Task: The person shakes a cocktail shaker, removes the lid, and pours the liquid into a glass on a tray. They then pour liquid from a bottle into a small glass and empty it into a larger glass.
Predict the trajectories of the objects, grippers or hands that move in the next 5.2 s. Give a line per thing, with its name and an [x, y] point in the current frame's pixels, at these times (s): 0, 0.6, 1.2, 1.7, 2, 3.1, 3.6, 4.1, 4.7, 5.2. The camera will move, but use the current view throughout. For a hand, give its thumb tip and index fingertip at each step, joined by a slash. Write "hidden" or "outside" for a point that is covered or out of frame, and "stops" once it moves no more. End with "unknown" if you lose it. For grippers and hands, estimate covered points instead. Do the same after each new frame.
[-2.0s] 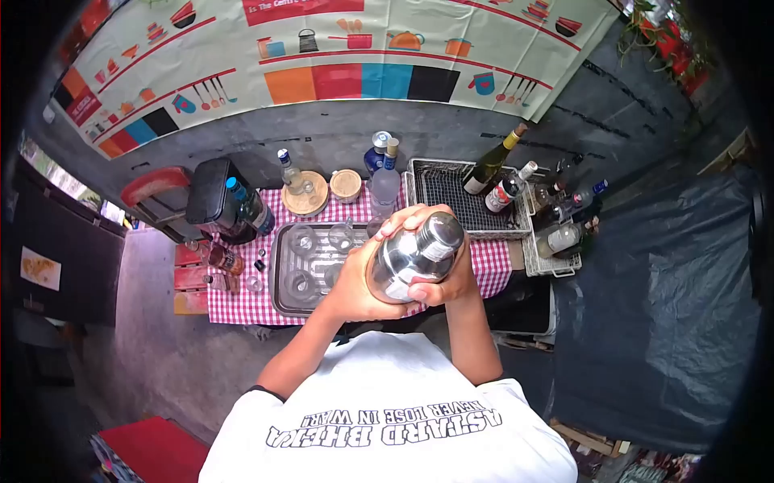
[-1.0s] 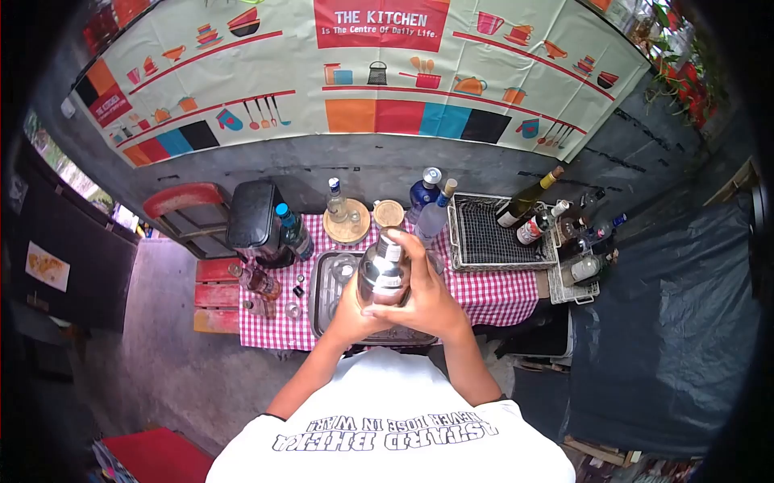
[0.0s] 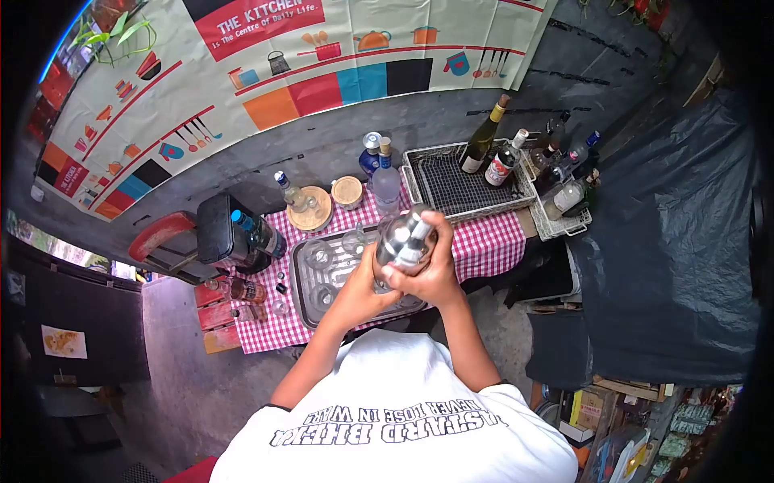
steel cocktail shaker: [405, 246] [455, 258] [438, 262] [373, 271] [350, 261] [293, 295] [344, 283] [413, 275] [364, 262] [328, 266]
left hand: [406, 290]/[386, 240] [453, 304]/[430, 257] [443, 301]/[418, 263] [379, 303]/[362, 263] [344, 313]/[327, 269] [301, 329]/[297, 286] [334, 333]/[325, 280] [405, 320]/[392, 271] [371, 304]/[356, 256] [315, 309]/[305, 269]
right hand: [387, 275]/[423, 212] [459, 268]/[484, 213] [452, 251]/[453, 231] [352, 297]/[368, 252] [347, 268]/[378, 222] [277, 318]/[280, 277] [352, 278]/[380, 241] [436, 255]/[419, 244] [350, 287]/[366, 236] [352, 247]/[330, 250]

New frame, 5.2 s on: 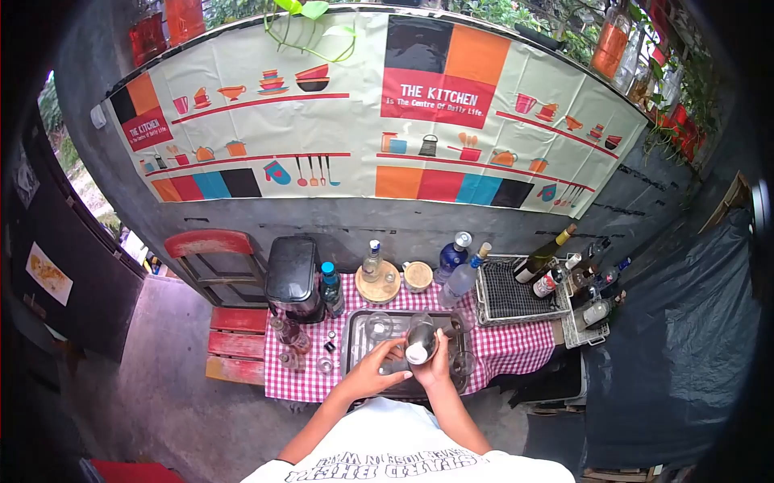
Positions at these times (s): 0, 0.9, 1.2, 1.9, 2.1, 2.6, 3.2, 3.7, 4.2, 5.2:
steel cocktail shaker: [421, 342] [411, 356] [441, 354] [497, 363] [491, 360] [449, 348] [441, 357] [466, 361] [490, 363] [488, 343]
left hand: [409, 378]/[405, 340] [403, 384]/[404, 343] [420, 388]/[420, 344] [484, 392]/[475, 358] [475, 389]/[468, 354] [427, 384]/[419, 345] [420, 391]/[427, 352] [447, 392]/[442, 353] [473, 398]/[466, 359] [462, 375]/[458, 344]
right hand: [441, 330]/[417, 327] [386, 370]/[420, 344] [438, 359]/[481, 332] [508, 357]/[523, 345] [477, 368]/[518, 341] [433, 360]/[477, 331] [464, 347]/[444, 342] [447, 372]/[486, 346] [490, 363]/[518, 338] [491, 339]/[520, 318]

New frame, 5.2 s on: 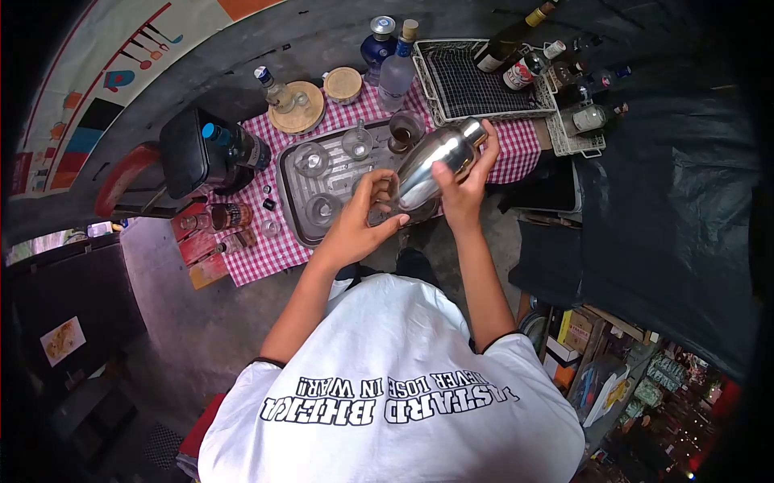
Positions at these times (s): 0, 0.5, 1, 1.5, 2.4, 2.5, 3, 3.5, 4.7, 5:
steel cocktail shaker: [435, 165] [437, 183] [463, 194] [485, 200] [479, 209] [474, 208] [421, 208] [375, 175] [447, 181] [477, 180]
left hand: [406, 219]/[393, 172] [417, 230]/[402, 178] [448, 245]/[449, 202] [462, 246]/[444, 200] [481, 249]/[468, 209] [469, 235]/[454, 203] [433, 240]/[391, 179] [379, 228]/[340, 165] [441, 222]/[409, 170] [474, 233]/[463, 177]
right hand: [435, 163]/[483, 123] [412, 209]/[472, 156] [491, 173]/[457, 166] [484, 214]/[523, 161] [494, 185]/[468, 178] [492, 187]/[480, 170] [420, 261]/[439, 192] [383, 188]/[428, 108] [428, 222]/[486, 150] [496, 178]/[505, 122]

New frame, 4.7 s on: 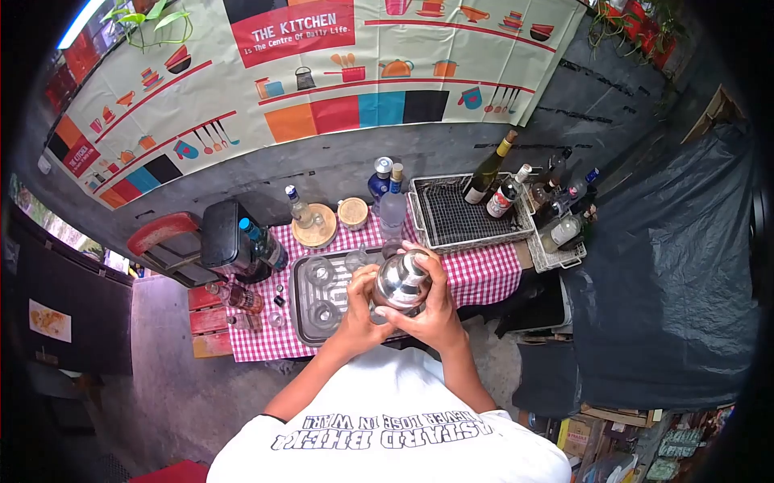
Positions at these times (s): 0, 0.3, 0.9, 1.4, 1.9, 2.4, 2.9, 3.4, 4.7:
steel cocktail shaker: [400, 281] [429, 284] [435, 293] [374, 297] [320, 278] [308, 299] [261, 288] [251, 285] [375, 294]
left hand: [403, 318]/[375, 273] [428, 326]/[413, 279] [427, 322]/[413, 297] [386, 333]/[355, 285] [329, 315]/[294, 270] [291, 309]/[294, 289] [256, 321]/[253, 278] [250, 323]/[238, 276] [374, 328]/[360, 278]
right hand: [384, 309]/[416, 254] [442, 282]/[457, 241] [454, 282]/[440, 263] [379, 325]/[380, 266] [317, 286]/[352, 236] [326, 290]/[317, 281] [254, 317]/[277, 258] [244, 294]/[282, 242] [358, 328]/[384, 266]

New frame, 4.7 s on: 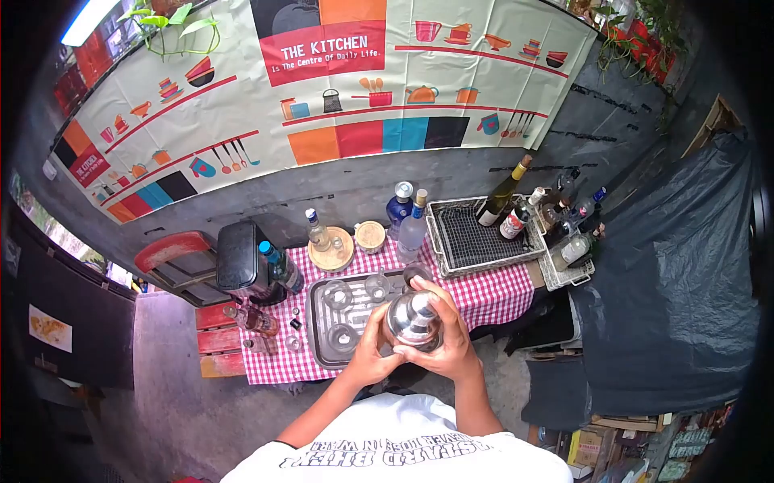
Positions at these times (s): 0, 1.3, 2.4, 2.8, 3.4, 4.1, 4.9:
steel cocktail shaker: [412, 320] [420, 334] [405, 326] [373, 320] [342, 314] [296, 318] [357, 294]
left hand: [407, 352]/[392, 303] [419, 366]/[397, 308] [375, 330]/[388, 325] [363, 366]/[364, 312] [328, 342]/[312, 300] [281, 351]/[293, 315] [356, 330]/[331, 285]
right hand: [397, 353]/[431, 295] [421, 369]/[451, 292] [422, 324]/[421, 286] [378, 359]/[389, 294] [364, 309]/[357, 284] [295, 337]/[325, 274] [366, 295]/[402, 250]

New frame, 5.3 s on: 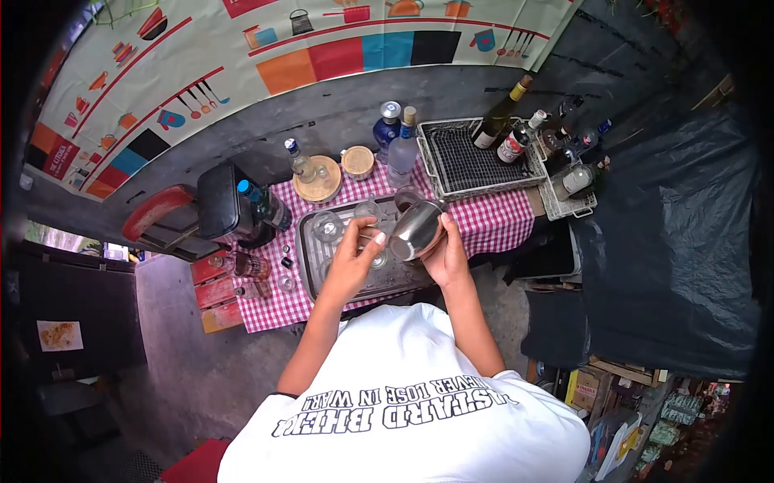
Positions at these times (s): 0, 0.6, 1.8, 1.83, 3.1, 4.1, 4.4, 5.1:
steel cocktail shaker: [416, 231] [447, 257] [434, 250] [434, 251] [375, 248] [421, 250] [437, 254] [433, 257]
left hand: [382, 237]/[375, 223] [451, 297]/[434, 231] [410, 270]/[410, 249] [411, 276]/[411, 250] [346, 268]/[352, 251] [427, 283]/[400, 224] [435, 280]/[413, 230] [450, 280]/[414, 230]
right hand: [444, 213]/[429, 207] [461, 294]/[473, 215] [445, 254]/[445, 194] [443, 261]/[444, 195] [395, 240]/[396, 216] [426, 274]/[440, 216] [455, 268]/[449, 223] [441, 255]/[444, 229]

